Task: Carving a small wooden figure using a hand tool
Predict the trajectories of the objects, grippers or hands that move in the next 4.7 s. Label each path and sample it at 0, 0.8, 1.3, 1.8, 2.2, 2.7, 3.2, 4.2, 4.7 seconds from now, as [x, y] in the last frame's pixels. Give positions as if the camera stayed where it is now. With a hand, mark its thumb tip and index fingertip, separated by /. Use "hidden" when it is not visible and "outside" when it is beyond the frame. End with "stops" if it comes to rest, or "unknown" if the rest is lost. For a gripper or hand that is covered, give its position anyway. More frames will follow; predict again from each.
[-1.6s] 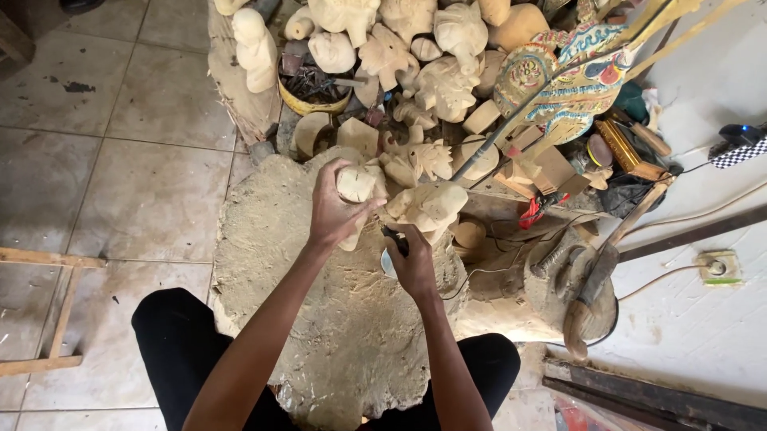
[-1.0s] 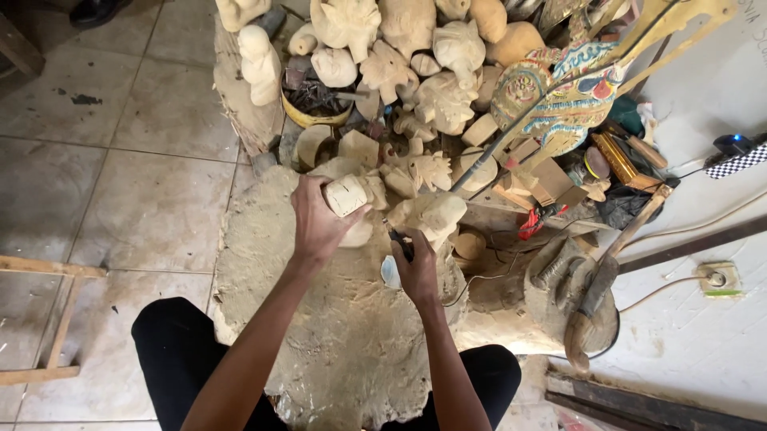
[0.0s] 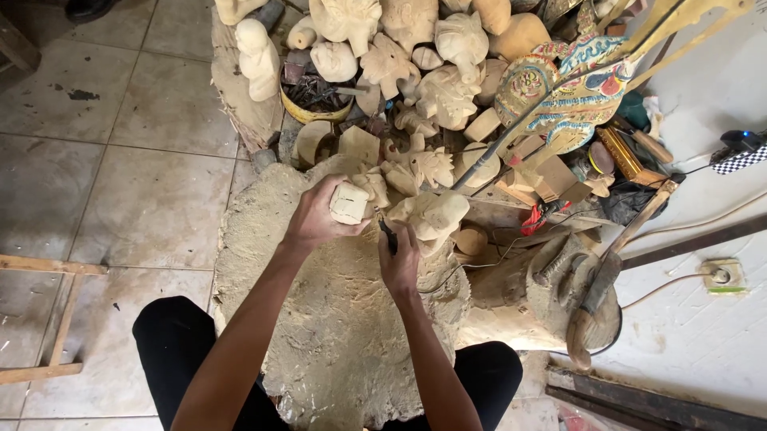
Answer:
pale wooden figure with squared end: [350, 204] [349, 211] stops
left hand: [364, 223]/[348, 181] [364, 226]/[348, 191] [362, 225]/[344, 188] [366, 228]/[348, 195] [369, 230]/[350, 200] [362, 222]/[339, 191] [362, 221]/[339, 188] [365, 224]/[346, 193] [365, 223]/[345, 193]

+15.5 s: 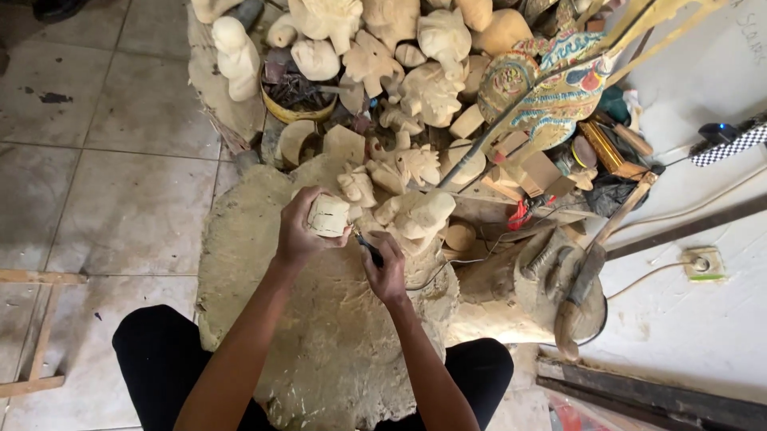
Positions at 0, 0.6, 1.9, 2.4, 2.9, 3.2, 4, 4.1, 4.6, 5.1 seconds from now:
pale wooden figure with squared end: [328, 215] [328, 218] [327, 208] [327, 206] [326, 206] [328, 204] [317, 201] stops
left hand: [348, 229]/[327, 192] [347, 229]/[326, 194] [351, 219]/[325, 182] [348, 216]/[323, 180] [348, 215]/[322, 180] [350, 214]/[323, 178] [326, 198]/[303, 168] stops
right hand: [362, 246]/[363, 240] [362, 249]/[361, 241] [364, 245]/[365, 239] [364, 245]/[366, 239] [365, 243]/[366, 237] [369, 237]/[370, 230] [368, 232]/[369, 226] [367, 232]/[367, 227] stops

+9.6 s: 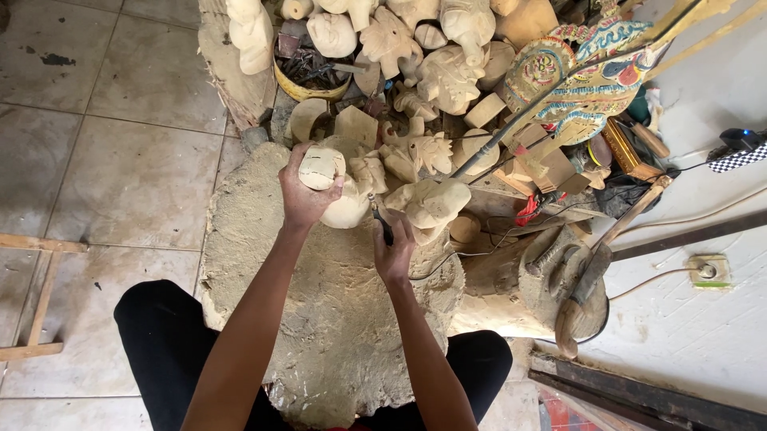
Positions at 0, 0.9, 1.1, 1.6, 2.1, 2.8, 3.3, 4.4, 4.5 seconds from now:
pale wooden figure with squared end: [332, 184] [325, 179] [335, 177] [357, 186] stops
left hand: [342, 180]/[320, 148] [337, 172]/[312, 141] [350, 166]/[317, 140] [382, 167]/[354, 146] [376, 157]/[347, 145] [366, 158]/[341, 147] [367, 156]/[340, 143] [372, 163]/[343, 146] [372, 163]/[344, 147]

